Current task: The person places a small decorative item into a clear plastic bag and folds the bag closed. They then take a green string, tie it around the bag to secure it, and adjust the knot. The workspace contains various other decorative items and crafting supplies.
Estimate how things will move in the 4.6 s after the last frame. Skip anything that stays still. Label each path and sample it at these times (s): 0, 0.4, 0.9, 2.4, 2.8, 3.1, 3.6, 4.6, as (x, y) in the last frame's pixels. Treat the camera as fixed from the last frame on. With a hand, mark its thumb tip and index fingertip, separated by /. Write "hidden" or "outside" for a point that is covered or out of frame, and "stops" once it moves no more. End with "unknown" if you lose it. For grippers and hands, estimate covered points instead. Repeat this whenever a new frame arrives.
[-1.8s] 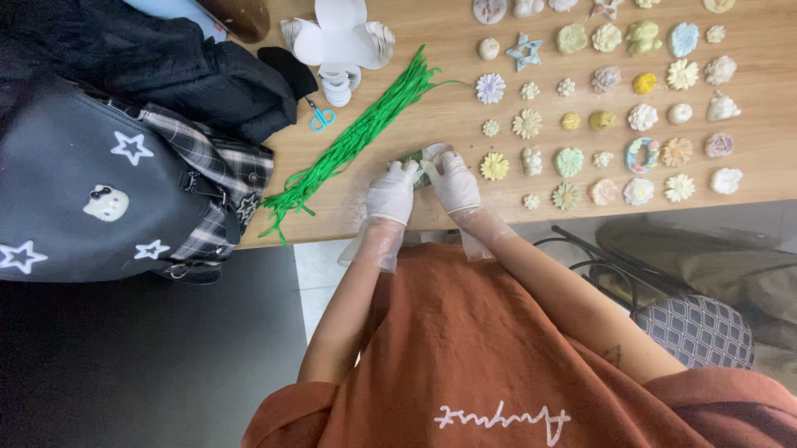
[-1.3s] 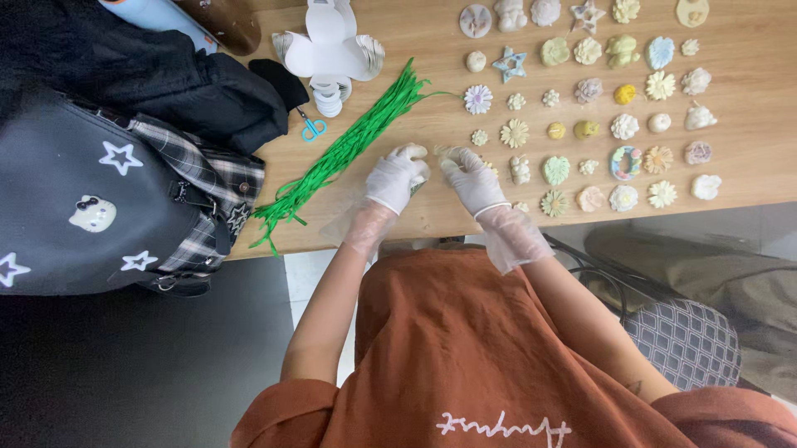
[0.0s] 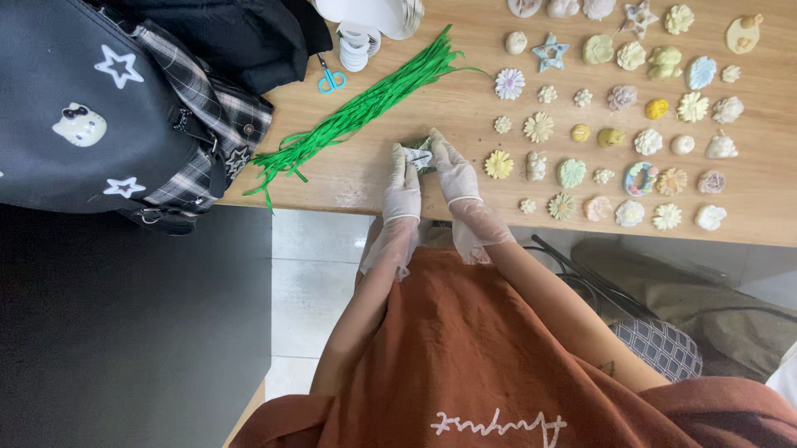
single green ribbon strand: hidden hidden hidden (447, 67) (429, 76) (452, 75) (617, 50) (563, 177)
left hand: (413, 167)/(397, 146) (422, 160)/(407, 137) (422, 160)/(420, 149) (365, 119)/(340, 79) (349, 110)/(348, 114) (344, 109)/(344, 113) (342, 131)/(319, 119) (565, 204)/(565, 205)
right hand: (435, 145)/(431, 138) (436, 146)/(442, 153) (437, 148)/(450, 153) (476, 73)/(486, 74) (502, 55)/(504, 53) (559, 46)/(559, 49) (674, 72)/(679, 69) (580, 199)/(574, 182)

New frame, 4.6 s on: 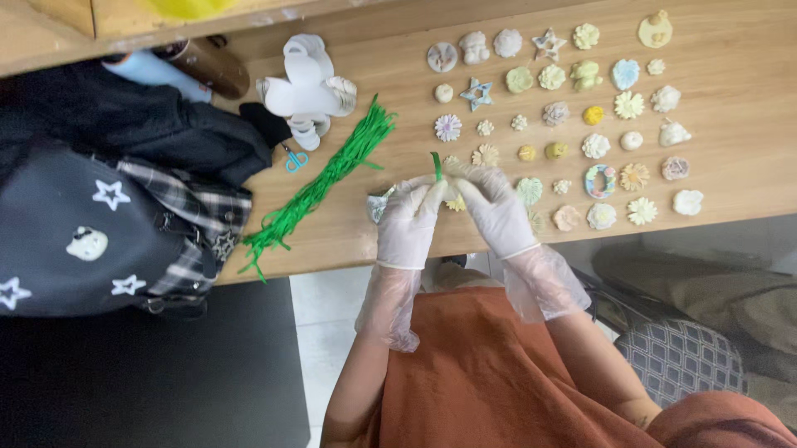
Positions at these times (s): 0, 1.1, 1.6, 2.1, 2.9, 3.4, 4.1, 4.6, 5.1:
small leaf-patterned gift box: (381, 205) (381, 205) (381, 205) (381, 205) (367, 211) (368, 212) (358, 196) (358, 196) (349, 200)
single green ribbon strand: (437, 167) (406, 218) (395, 213) (374, 236) (362, 209) (364, 209) (358, 199) (361, 205) (357, 208)
left hand: (443, 189)/(448, 191) (400, 232)/(395, 229) (389, 233)/(384, 230) (331, 197)/(335, 184) (352, 197)/(350, 197) (356, 198)/(347, 201) (322, 173)/(327, 180) (321, 171)/(326, 180) (328, 170)/(332, 179)
right hand: (459, 182)/(455, 169) (422, 208)/(409, 214) (402, 223)/(400, 220) (366, 221)/(369, 221) (366, 219)/(372, 214) (365, 214)/(375, 209) (397, 203)/(401, 202) (361, 243)/(367, 235) (376, 230)/(383, 225)

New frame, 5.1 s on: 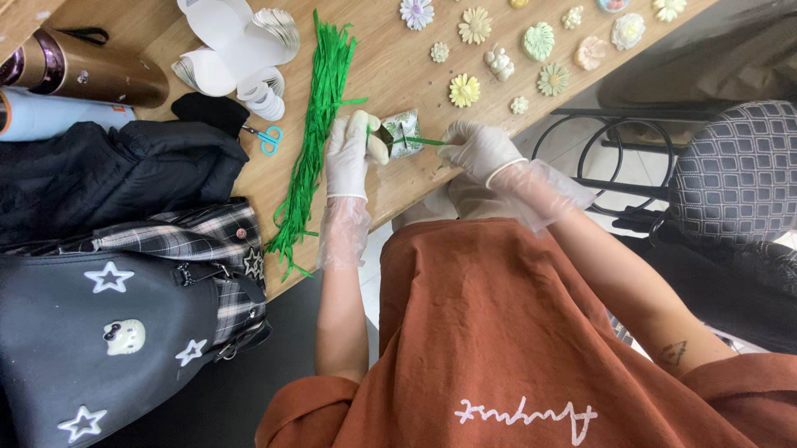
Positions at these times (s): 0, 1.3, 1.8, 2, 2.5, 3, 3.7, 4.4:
small leaf-patterned gift box: (398, 134) (430, 136) (426, 130) (425, 120) (413, 123) (416, 122) (413, 117) (438, 121)
single green ribbon strand: (413, 139) (422, 107) (420, 112) (423, 118) (411, 105) (418, 102) (435, 108) (427, 111)
left hand: (364, 109)/(372, 118) (423, 123)/(397, 66) (427, 126)/(408, 67) (430, 130)/(422, 104) (414, 127)/(417, 115) (430, 131)/(419, 117) (436, 116)/(431, 108) (443, 114)/(432, 113)
right hand: (445, 155)/(449, 145) (439, 123)/(439, 98) (437, 110)/(434, 104) (436, 104)/(434, 99) (447, 107)/(440, 95) (439, 120)/(433, 104) (468, 106)/(464, 88) (427, 97)/(432, 78)

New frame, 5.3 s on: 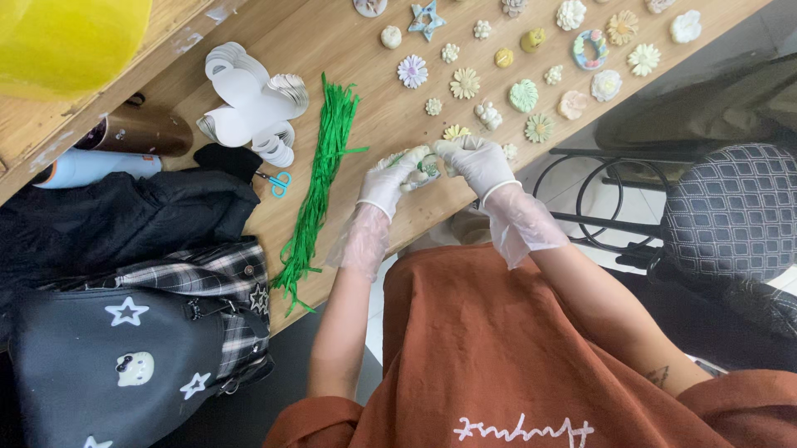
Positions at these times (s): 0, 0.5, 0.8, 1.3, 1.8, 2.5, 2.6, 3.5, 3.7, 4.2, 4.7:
small leaf-patterned gift box: (423, 172) (421, 181) (419, 183) (440, 215) hidden hidden hidden hidden hidden hidden hidden
single green ribbon strand: (417, 162) (421, 175) (421, 173) (417, 190) hidden hidden hidden hidden hidden hidden hidden
roll of yellowish packing tape: (65, 40) (65, 40) (65, 40) (65, 40) (65, 40) (65, 40) outside hidden hidden hidden hidden
left hand: (418, 152)/(422, 152) (424, 168)/(425, 159) (427, 167)/(429, 160) (417, 207)/(434, 180) unknown
right hand: (437, 148)/(443, 158) (450, 165)/(452, 178) (445, 152)/(425, 142) (448, 170)/(434, 154) unknown

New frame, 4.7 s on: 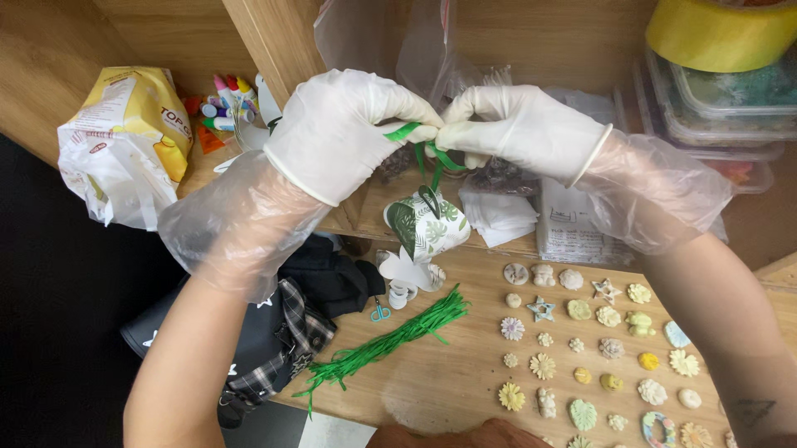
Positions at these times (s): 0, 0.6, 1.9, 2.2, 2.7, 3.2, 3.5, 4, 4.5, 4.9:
small leaf-patterned gift box: (426, 224) (438, 215) (418, 221) (424, 208) (421, 213) (423, 213) (426, 219) (440, 218) (438, 215) (445, 215)
single green ribbon strand: (430, 157) (439, 151) (422, 159) (425, 173) (418, 185) (420, 186) (423, 190) (429, 188) (433, 181) (441, 183)
left hand: (423, 129)/(432, 120) (407, 137)/(429, 113) (386, 171)/(396, 151) (346, 208)/(364, 179) (333, 237)/(347, 209) (353, 241)/(343, 206) (348, 262)/(335, 229) (426, 205)/(410, 200) (420, 196)/(401, 197) (419, 202)/(399, 197)
right hand: (445, 141)/(446, 147) (446, 123)/(438, 127) (462, 147)/(462, 136) (490, 148)/(497, 136) (500, 156)/(524, 143) (495, 161)/(502, 143) (515, 166)/(504, 126) (472, 185)/(473, 177) (473, 160)/(473, 159) (483, 158)/(482, 160)

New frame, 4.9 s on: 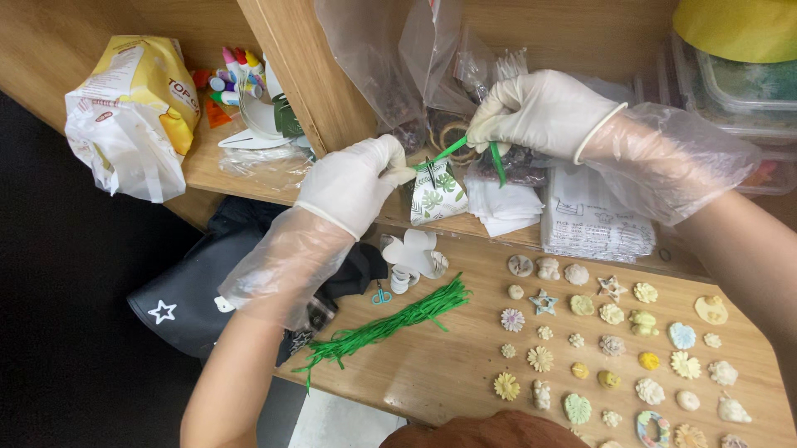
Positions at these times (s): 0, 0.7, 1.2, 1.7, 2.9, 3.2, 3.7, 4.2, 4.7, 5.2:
single green ribbon strand: (435, 159) (434, 160) (446, 159) (447, 147) (423, 153) (433, 169) (438, 166) (434, 161) (435, 165) (440, 162)
left hand: (411, 177)/(391, 171) (411, 187)/(405, 195) (418, 144)/(427, 148) (413, 153)/(433, 145) (435, 165)/(416, 141) (413, 159)/(407, 159) (432, 187)/(418, 181) (420, 184)/(414, 180) (422, 168)/(424, 175) (411, 154)/(427, 163)
right hand: (479, 135)/(478, 138) (478, 133)/(476, 134) (478, 148)/(472, 140) (469, 143)/(459, 139) (441, 156)/(431, 140) (453, 153)/(441, 141) (471, 166)/(461, 146) (480, 145)/(474, 132) (475, 147)/(470, 138) (468, 147)/(458, 142)

